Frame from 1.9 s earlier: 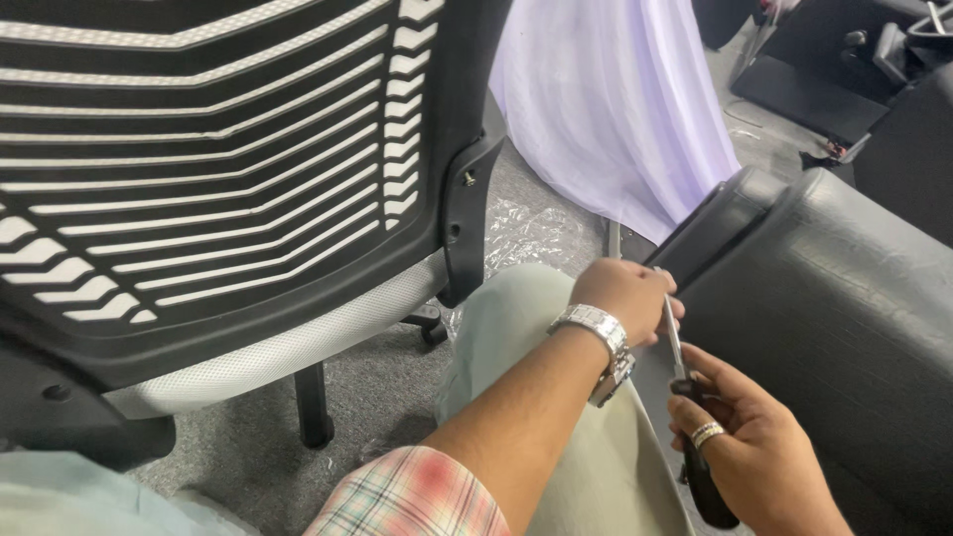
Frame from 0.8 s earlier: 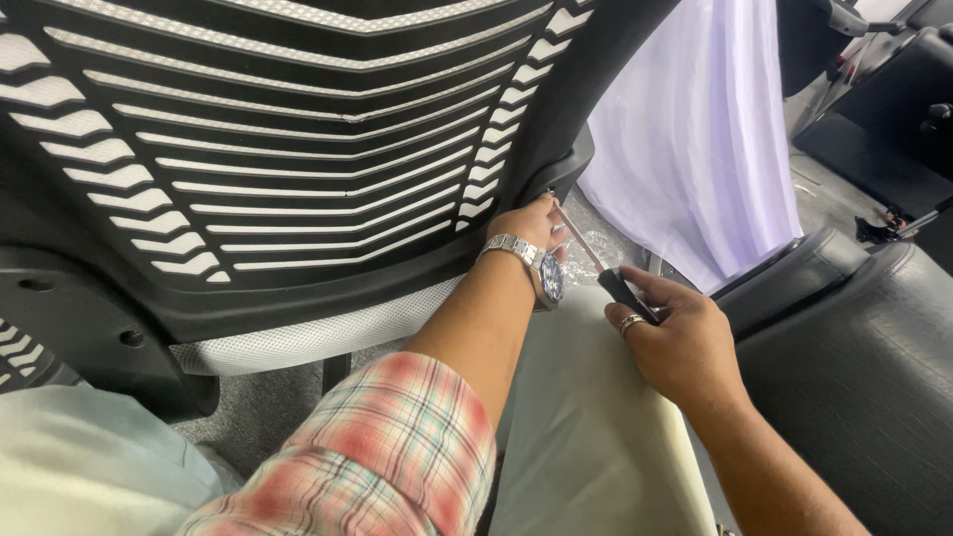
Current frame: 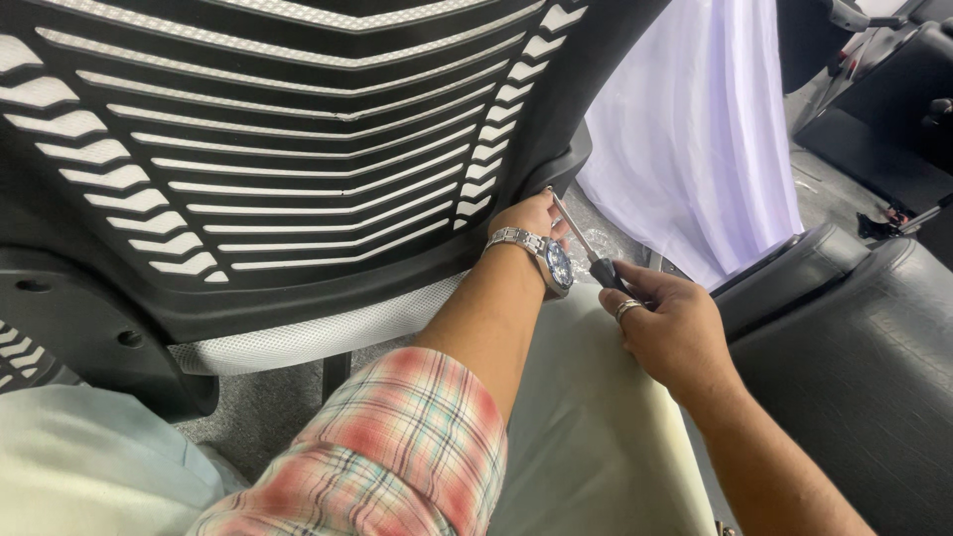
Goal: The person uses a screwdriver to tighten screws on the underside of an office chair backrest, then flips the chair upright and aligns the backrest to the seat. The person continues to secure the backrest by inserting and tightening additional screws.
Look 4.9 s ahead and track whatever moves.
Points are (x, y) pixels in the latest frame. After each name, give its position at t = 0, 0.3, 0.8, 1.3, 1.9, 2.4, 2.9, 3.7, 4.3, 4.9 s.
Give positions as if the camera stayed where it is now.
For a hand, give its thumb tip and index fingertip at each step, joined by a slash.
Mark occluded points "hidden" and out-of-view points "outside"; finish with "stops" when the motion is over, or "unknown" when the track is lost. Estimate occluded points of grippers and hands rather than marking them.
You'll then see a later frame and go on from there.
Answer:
left hand: (547, 192)/(556, 198) (545, 193)/(554, 204) (547, 107)/(531, 180) (529, 87)/(513, 176) (523, 70)/(513, 166) (516, 85)/(513, 182) (519, 85)/(516, 165) (524, 92)/(518, 159) (521, 97)/(519, 165) (555, 170)/(544, 226)
right hand: (605, 296)/(616, 268) (610, 289)/(616, 270) (615, 284)/(615, 266) (610, 290)/(617, 271) (613, 291)/(623, 267) (606, 292)/(613, 270) (603, 288)/(614, 266) (601, 287)/(621, 264) (624, 268)/(618, 280) (619, 267)/(606, 283)

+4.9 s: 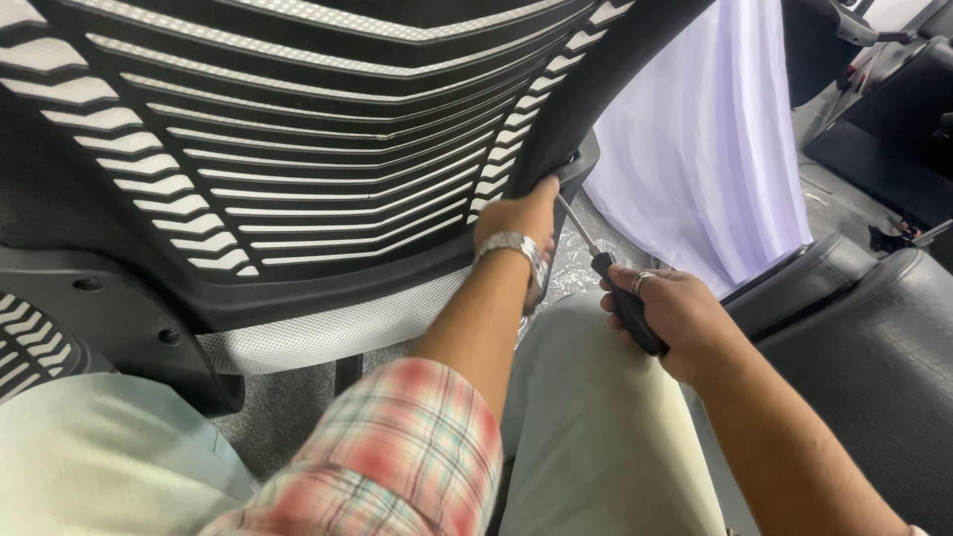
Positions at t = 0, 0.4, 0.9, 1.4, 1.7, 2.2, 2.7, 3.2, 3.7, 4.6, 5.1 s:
black-handled screwdriver: (609, 274) (604, 262) (603, 267) (603, 259) (610, 254) (610, 250) (611, 250) (611, 258) (607, 256) (610, 258) (605, 265)
left hand: (556, 178)/(547, 232) (569, 210)/(587, 212) (572, 213)/(586, 219) (576, 211)/(589, 224) (488, 230)/(504, 257) (452, 222)/(479, 262) (458, 225)/(467, 263) (468, 228)/(471, 270) (470, 228)/(477, 262) stops
right hand: (620, 270)/(608, 286) (620, 247)/(597, 261) (625, 267)/(608, 272) (603, 287)/(618, 267) (605, 279)/(619, 264) (607, 273)/(616, 262) (610, 268)/(619, 257) (628, 255)/(618, 266) (613, 263)/(613, 270) (622, 248)/(604, 265) (611, 268)/(605, 272)

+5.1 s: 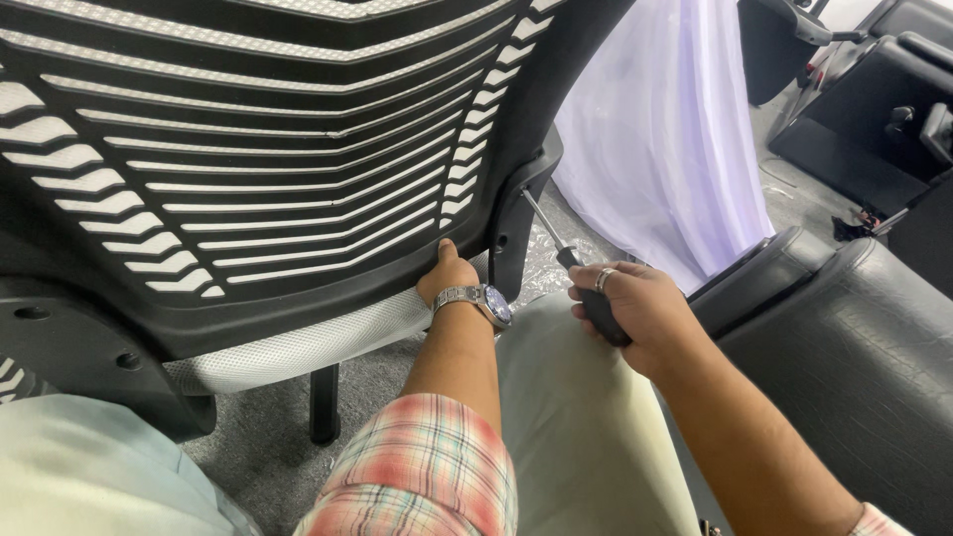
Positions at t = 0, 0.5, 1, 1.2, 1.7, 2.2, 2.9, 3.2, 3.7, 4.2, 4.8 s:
black-handled screwdriver: (576, 270) (580, 263) (576, 266) (575, 266) (582, 263) (577, 261) (571, 268) (569, 267) (587, 257) (593, 288) (599, 284)
right hand: (582, 272)/(577, 276) (592, 255)/(589, 277) (584, 252)/(570, 274) (565, 272)/(571, 283) (581, 250)/(583, 274) (584, 247)/(574, 262) (577, 253)/(563, 268) (561, 263)/(563, 276) (592, 235)/(573, 252) (601, 272)/(579, 290) (607, 270)/(582, 288)

